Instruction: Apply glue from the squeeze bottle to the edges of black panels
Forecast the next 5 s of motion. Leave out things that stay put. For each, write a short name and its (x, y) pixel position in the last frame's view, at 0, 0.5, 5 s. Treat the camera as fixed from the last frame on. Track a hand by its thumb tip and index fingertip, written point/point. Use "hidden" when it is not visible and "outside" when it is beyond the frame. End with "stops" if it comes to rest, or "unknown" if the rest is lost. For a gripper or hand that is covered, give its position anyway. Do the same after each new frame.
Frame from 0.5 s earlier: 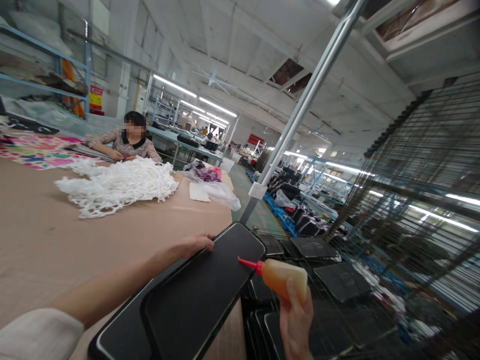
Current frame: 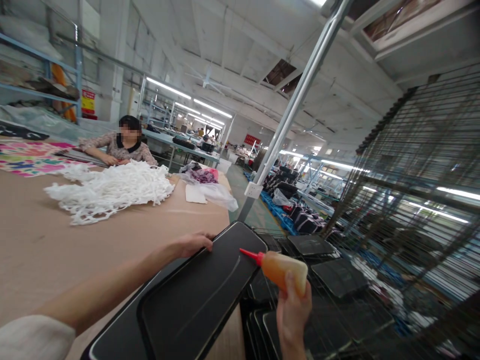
glue squeeze bottle with red nozzle: (283, 271) (266, 277) hidden
black rounded panel: (203, 295) (210, 287) (379, 322)
black rounded panel: (121, 330) (121, 330) (162, 316)
left hand: (209, 253)/(226, 249) (214, 253)/(231, 249) (182, 276)/(178, 265)
right hand: (290, 277)/(294, 276) (272, 280)/(280, 272) unknown

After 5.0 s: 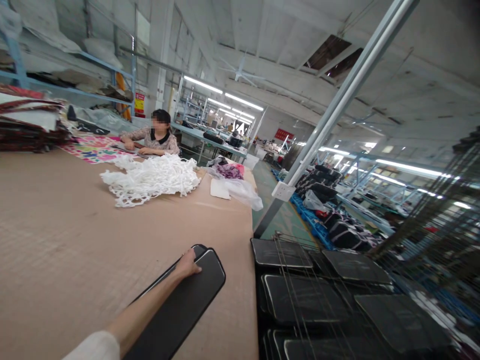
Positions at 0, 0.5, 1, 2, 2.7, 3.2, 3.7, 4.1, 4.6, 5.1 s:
glue squeeze bottle with red nozzle: hidden outside (361, 340) (351, 354) (368, 356) (365, 356) (352, 354) (346, 357) outside outside
black rounded panel: (179, 305) (207, 320) outside outside (180, 354) (180, 334) (179, 324) (175, 312) (171, 306) (168, 296)
left hand: (199, 270)/(196, 258) (245, 307)/(254, 312) outside outside (232, 325)/(237, 338) (235, 302)/(234, 308) (233, 289)/(230, 296) (231, 278)/(228, 288) (226, 275)/(224, 284) (221, 263)/(224, 270)

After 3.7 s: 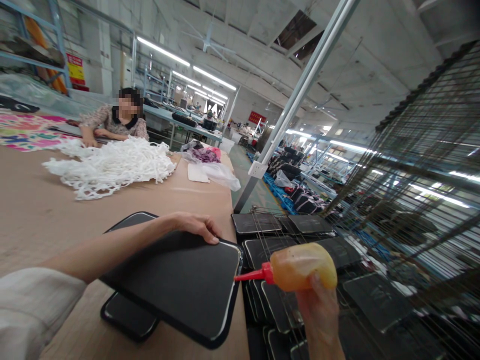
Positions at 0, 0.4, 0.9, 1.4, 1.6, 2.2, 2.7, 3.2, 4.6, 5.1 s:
glue squeeze bottle with red nozzle: (301, 268) (298, 273) (297, 278) (301, 284) (305, 289) (307, 285) (302, 279) (296, 277) (283, 289) (279, 291)
black rounded panel: (176, 280) (171, 274) (166, 272) (161, 266) (163, 269) (166, 281) (172, 285) (177, 285) (196, 276) (199, 264)
left hand: (219, 247)/(217, 253) (217, 240)/(215, 249) (212, 239)/(211, 247) (207, 231)/(210, 238) (207, 229)/(210, 235) (210, 227)/(213, 232) (212, 227)/(213, 232) (215, 226)/(214, 231) (213, 220)/(216, 225) (210, 215)/(213, 221)
right hand: (310, 271)/(316, 255) (309, 278)/(314, 258) (307, 284)/(310, 263) (311, 292)/(320, 275) (314, 296)/(322, 286) (312, 291)/(322, 282) (309, 290)/(316, 279) (303, 281)/(311, 274) (278, 293)/(292, 287) (274, 296)/(287, 283)

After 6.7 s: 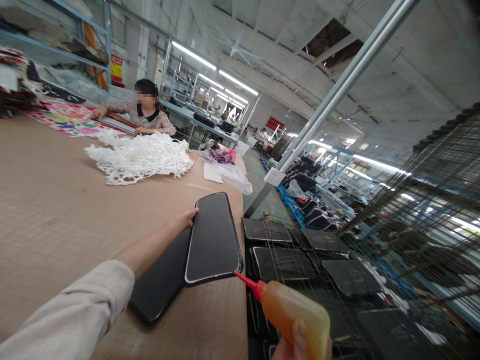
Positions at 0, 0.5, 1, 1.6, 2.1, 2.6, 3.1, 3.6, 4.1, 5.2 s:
glue squeeze bottle with red nozzle: (294, 314) (286, 310) (290, 292) (261, 266) (259, 268) (255, 287) (320, 274) (314, 275) (315, 282) hidden
black rounded panel: (214, 238) (217, 236) (225, 233) (237, 229) (243, 239) (218, 235) (197, 249) (194, 255) (196, 256) (188, 251)
right hand: (295, 319)/(310, 317) (290, 312)/(308, 314) (297, 299)/(292, 291) (274, 270)/(265, 259) (273, 271)/(260, 262) (275, 289)/(258, 280) (331, 275)/(331, 266) (324, 277)/(328, 264) (326, 288)/(328, 272) unknown

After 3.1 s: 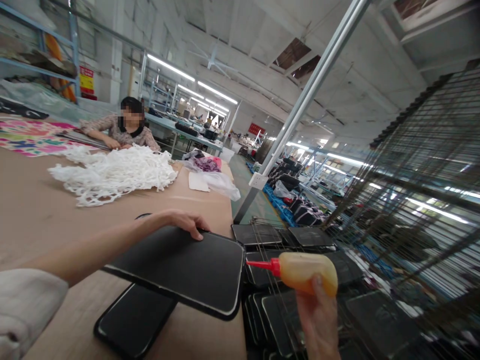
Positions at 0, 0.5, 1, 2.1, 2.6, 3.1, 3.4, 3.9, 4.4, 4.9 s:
glue squeeze bottle with red nozzle: (306, 272) (301, 274) (302, 281) hidden hidden (293, 305) (286, 305) (280, 302) (275, 300) (270, 303)
black rounded panel: (184, 267) (181, 274) (183, 275) (174, 270) (175, 282) (182, 286) (186, 287) (197, 277) (203, 269) (204, 262)
left hand: (201, 240)/(211, 233) (203, 232)/(213, 229) (200, 246)/(210, 249) (196, 246)/(206, 246) (200, 250)/(209, 250) (206, 248)/(211, 250) (210, 246)/(215, 249) (217, 238)/(219, 243) (218, 234)/(218, 239) (218, 230)/(216, 235)
right hand: (315, 272)/(314, 262) (309, 275)/(312, 261) (311, 285)/(313, 268) unknown

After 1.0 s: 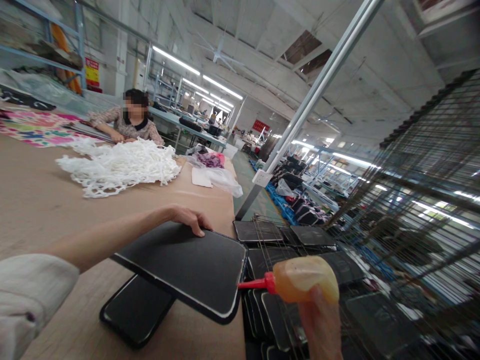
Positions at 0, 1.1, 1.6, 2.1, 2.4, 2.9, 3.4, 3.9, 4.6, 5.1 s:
glue squeeze bottle with red nozzle: (304, 279) hidden hidden (293, 302) (287, 301) (281, 298) (276, 296) (271, 299) (280, 273) (251, 299)
black rounded panel: (186, 267) (177, 262) (178, 274) (185, 278) (189, 279) (199, 270) (205, 263) (207, 256) (201, 273) (210, 267)
left hand: (203, 240)/(212, 244) (199, 240)/(209, 241) (203, 244)/(211, 244) (209, 242)/(214, 245) (213, 241)/(217, 244) (219, 233)/(221, 238) (221, 229)/(221, 234) (221, 225)/(219, 230) (210, 238)/(220, 237) (216, 231)/(231, 228)

